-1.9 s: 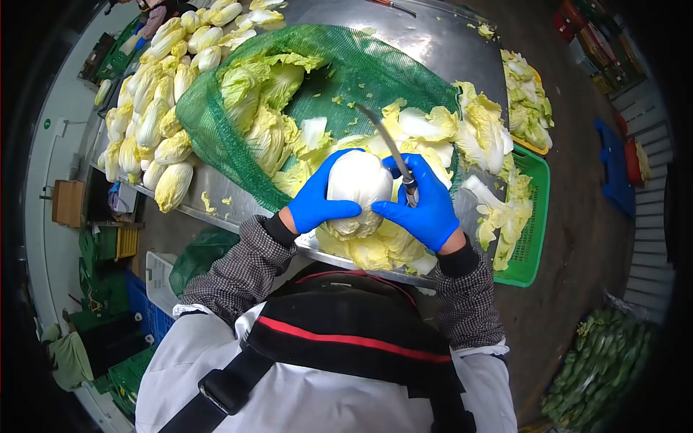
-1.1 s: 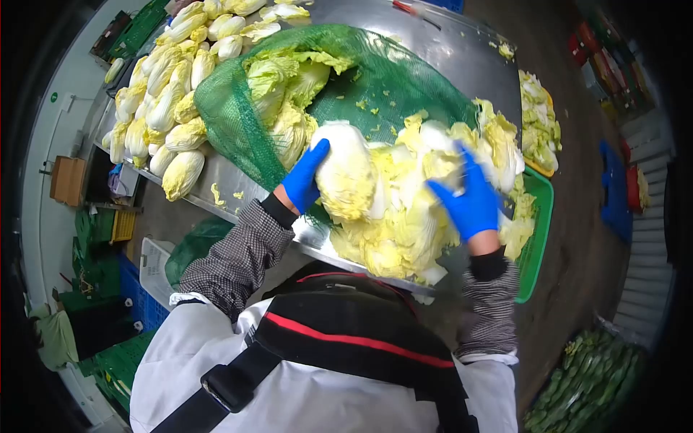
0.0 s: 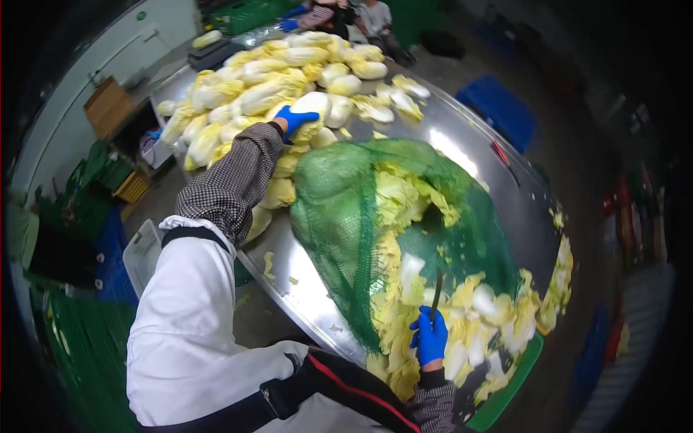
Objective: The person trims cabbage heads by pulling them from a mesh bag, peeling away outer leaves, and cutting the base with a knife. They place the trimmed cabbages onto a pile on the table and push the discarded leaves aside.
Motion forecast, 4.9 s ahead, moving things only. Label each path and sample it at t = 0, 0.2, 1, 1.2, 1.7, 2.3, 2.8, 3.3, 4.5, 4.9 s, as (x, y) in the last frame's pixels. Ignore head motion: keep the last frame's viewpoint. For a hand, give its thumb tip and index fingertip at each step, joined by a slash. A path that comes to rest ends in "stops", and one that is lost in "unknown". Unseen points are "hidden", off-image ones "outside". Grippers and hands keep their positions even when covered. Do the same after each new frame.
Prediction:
curved knife: (436, 298) (427, 312) hidden hidden hidden (442, 296) (398, 226) hidden hidden hidden
small pale napa cabbage: (309, 114) (322, 124) hidden hidden hidden hidden hidden hidden hidden hidden
large napa cabbage: (390, 195) (390, 195) (390, 195) (390, 195) (390, 195) (390, 195) (372, 212) (447, 285) hidden (461, 323)
green mesh bag: (395, 233) (395, 233) (395, 233) (395, 233) (395, 233) (374, 236) (393, 225) stops
heap of loose cabbage leaves: (455, 325) (455, 325) (451, 341) (474, 346) (504, 334) (499, 323) stops
left hand: (315, 115)/(305, 111) (322, 132)/(309, 119) (444, 342)/(443, 309) (477, 354)/(473, 324) (503, 367)/(514, 344) (291, 277)/(274, 271) (360, 202)/(347, 193) (433, 330)/(422, 297) unknown
right hand: (423, 316)/(422, 310) (415, 331)/(420, 322) (411, 376)/(410, 373) (434, 386)/(433, 389) (510, 380)/(513, 377) (432, 315)/(436, 302) (394, 228)/(385, 237) (458, 311)/(477, 286) (466, 356)/(468, 350) (453, 340)/(453, 335)

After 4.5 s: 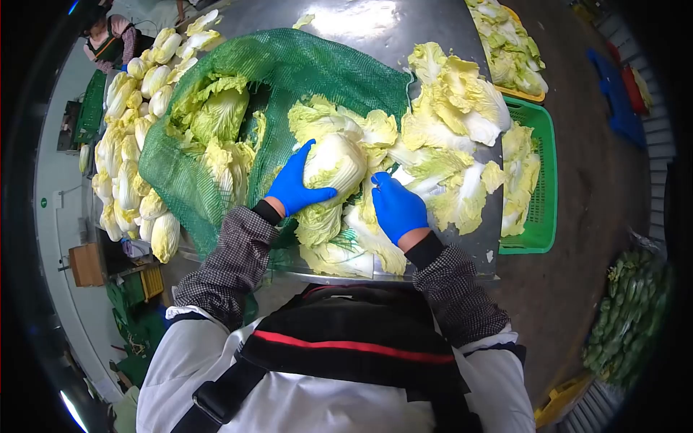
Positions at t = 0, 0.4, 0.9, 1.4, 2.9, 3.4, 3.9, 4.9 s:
curved knife: hidden hidden (350, 144) (408, 159) (359, 148) (364, 201) (409, 206) (383, 190)
large napa cabbage: hidden (338, 162) (333, 179) (346, 188) (351, 212) (349, 222) (344, 202) (346, 217)
right hand: (376, 192)/(379, 182) (376, 179)/(375, 172) (345, 181)/(363, 161) (385, 201)/(392, 193) (356, 189)/(375, 158) (357, 237)/(376, 213) (405, 228)/(413, 211) (370, 221)/(384, 208)

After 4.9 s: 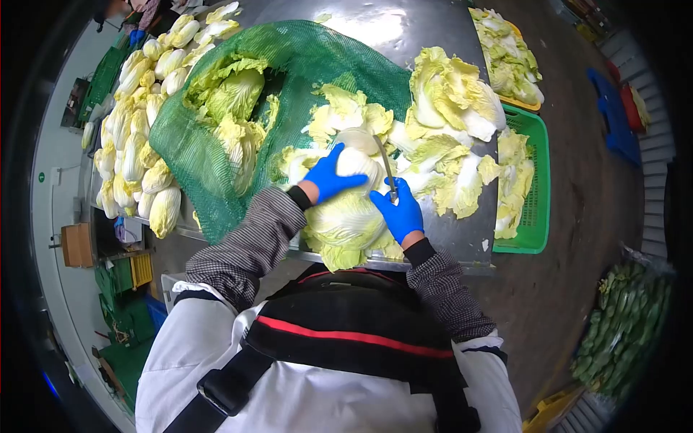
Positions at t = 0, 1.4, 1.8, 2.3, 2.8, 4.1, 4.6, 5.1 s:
curved knife: (388, 169) (369, 114) (351, 124) (360, 146) (342, 147) (341, 144) (361, 145) (410, 142)
large napa cabbage: (351, 195) (331, 176) (318, 186) (295, 180) (318, 188) (314, 182) (332, 193) (320, 178)
left hand: (363, 180)/(341, 144) (286, 150)/(308, 130) (270, 143)/(322, 134) (261, 151)/(316, 141) (304, 174)/(305, 149) (279, 164)/(317, 156) (296, 159)/(336, 157) (278, 146)/(330, 139)
right hand: (375, 196)/(388, 187) (351, 168)/(361, 141) (344, 171)/(356, 154) (354, 185)/(375, 153) (342, 201)/(358, 150) (341, 197)/(357, 159) (365, 200)/(370, 153) (408, 171)/(416, 141)

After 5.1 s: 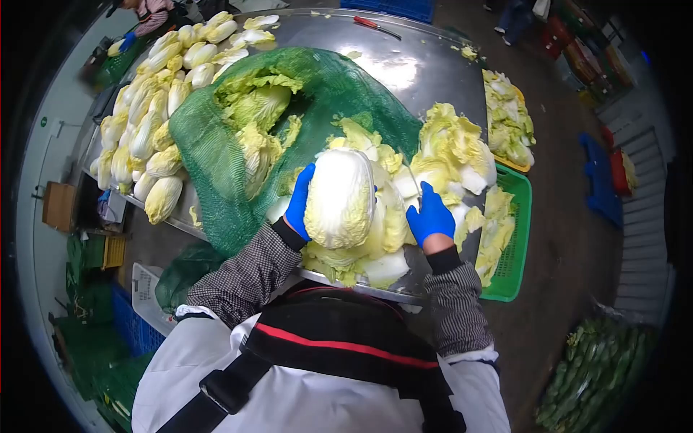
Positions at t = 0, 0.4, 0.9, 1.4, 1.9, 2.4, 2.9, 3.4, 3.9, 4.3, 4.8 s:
curved knife: (416, 184) (364, 168) (403, 177) (402, 165) (386, 173) (388, 180) (402, 174) (379, 167) (372, 170) (401, 175) (384, 164)
large napa cabbage: (340, 199) (350, 197) (355, 212) (362, 196) (353, 209) (357, 218) (331, 213) (333, 219) (341, 215) (331, 207) (358, 198)
left hand: (310, 163)/(354, 168) (345, 191)/(345, 168) (352, 201)/(360, 177) (336, 160)/(371, 167) (333, 190)/(355, 185) (346, 200)/(362, 183) (327, 187)/(372, 209) (316, 181)/(354, 194) (333, 203)/(340, 184) (308, 174)/(361, 193) (327, 169)/(354, 167)
right hand: (410, 208)/(421, 184) (359, 217)/(383, 185) (397, 220)/(398, 190) (391, 197)/(395, 186) (379, 214)/(393, 185) (381, 225)/(393, 182) (388, 203)/(406, 187) (368, 201)/(375, 187) (365, 215)/(379, 182) (389, 204)/(398, 184) (376, 192)/(385, 180)

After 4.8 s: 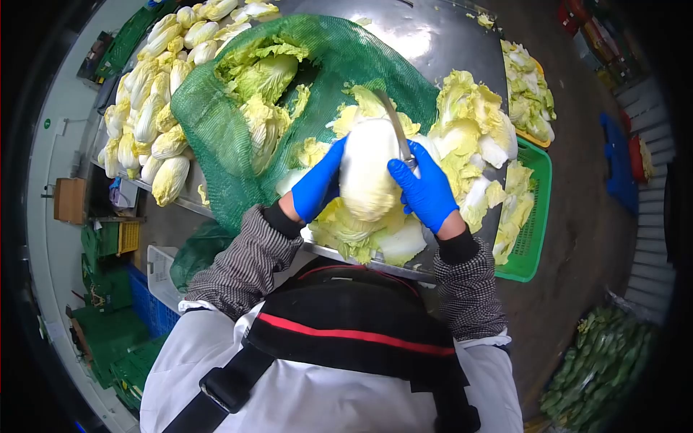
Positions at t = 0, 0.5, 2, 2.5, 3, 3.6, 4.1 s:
curved knife: (398, 132) (352, 76) (334, 106) (397, 117) (342, 94) (280, 87) (300, 96)
large napa cabbage: (370, 170) (339, 133) (312, 147) (333, 152) (308, 129) (263, 135) (158, 81)
left hand: (334, 139)/(366, 135) (282, 150)/(310, 134) (301, 146)/(290, 115) (303, 130)/(336, 133) (265, 125)/(281, 99) (227, 124)/(266, 122) (137, 83)/(153, 71)
right hand: (391, 163)/(401, 149) (375, 112)/(341, 111) (325, 153)/(341, 120) (382, 154)/(399, 124) (327, 119)/(335, 108) (268, 115)/(274, 103) (292, 119)/(294, 115)

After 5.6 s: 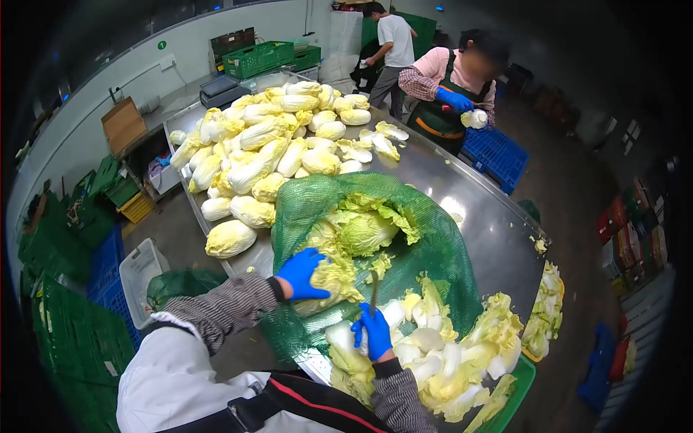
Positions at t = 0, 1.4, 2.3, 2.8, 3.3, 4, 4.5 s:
curved knife: (372, 299) (463, 372) (465, 363) (467, 357) (447, 378) (453, 367) (449, 376)
yellowish napa cabbage: (328, 273) (441, 365) (435, 343) (425, 357) (417, 374) (425, 363) (432, 369)
left hand: (327, 293)/(326, 261) (426, 403)/(458, 368) (426, 355)/(444, 318) (419, 356)/(433, 333) (428, 350)/(449, 322) (426, 364)/(430, 347) (432, 376)/(458, 345)
right hand: (363, 314)/(361, 306) (444, 388)/(447, 381) (443, 369)/(446, 365) (462, 375)/(459, 377) (426, 397)/(433, 388) (431, 376)/(442, 376) (421, 389)/(431, 387)

